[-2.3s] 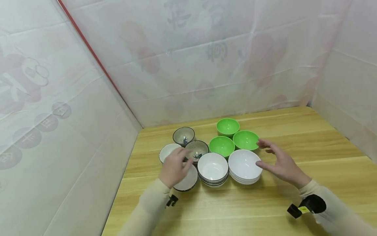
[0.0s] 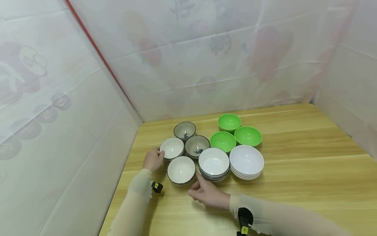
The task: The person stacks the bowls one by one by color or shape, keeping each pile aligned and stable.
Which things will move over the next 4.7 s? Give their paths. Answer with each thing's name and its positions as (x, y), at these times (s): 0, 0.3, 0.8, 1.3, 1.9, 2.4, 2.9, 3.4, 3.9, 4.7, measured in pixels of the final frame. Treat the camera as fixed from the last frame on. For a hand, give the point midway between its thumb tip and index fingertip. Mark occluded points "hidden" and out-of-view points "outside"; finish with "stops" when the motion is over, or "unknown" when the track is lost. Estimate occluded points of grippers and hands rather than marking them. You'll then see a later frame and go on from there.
white scalloped ceramic bowl: (172, 149) (172, 149) (169, 151) (166, 152) (161, 149) (166, 152) (173, 165) (174, 168) (175, 168) (178, 167)
white scalloped ceramic bowl: (181, 170) (181, 171) (179, 172) (178, 172) (177, 172) (176, 172) (175, 180) (175, 183) (175, 182) (178, 182)
left hand: (163, 151) (163, 151) (159, 153) (155, 152) (149, 150) (155, 149) (163, 159) (165, 163) (165, 164) (170, 164)
right hand: (194, 182) (192, 187) (185, 183) (185, 175) (185, 174) (184, 173) (184, 173) (184, 174) (186, 174) (192, 151)

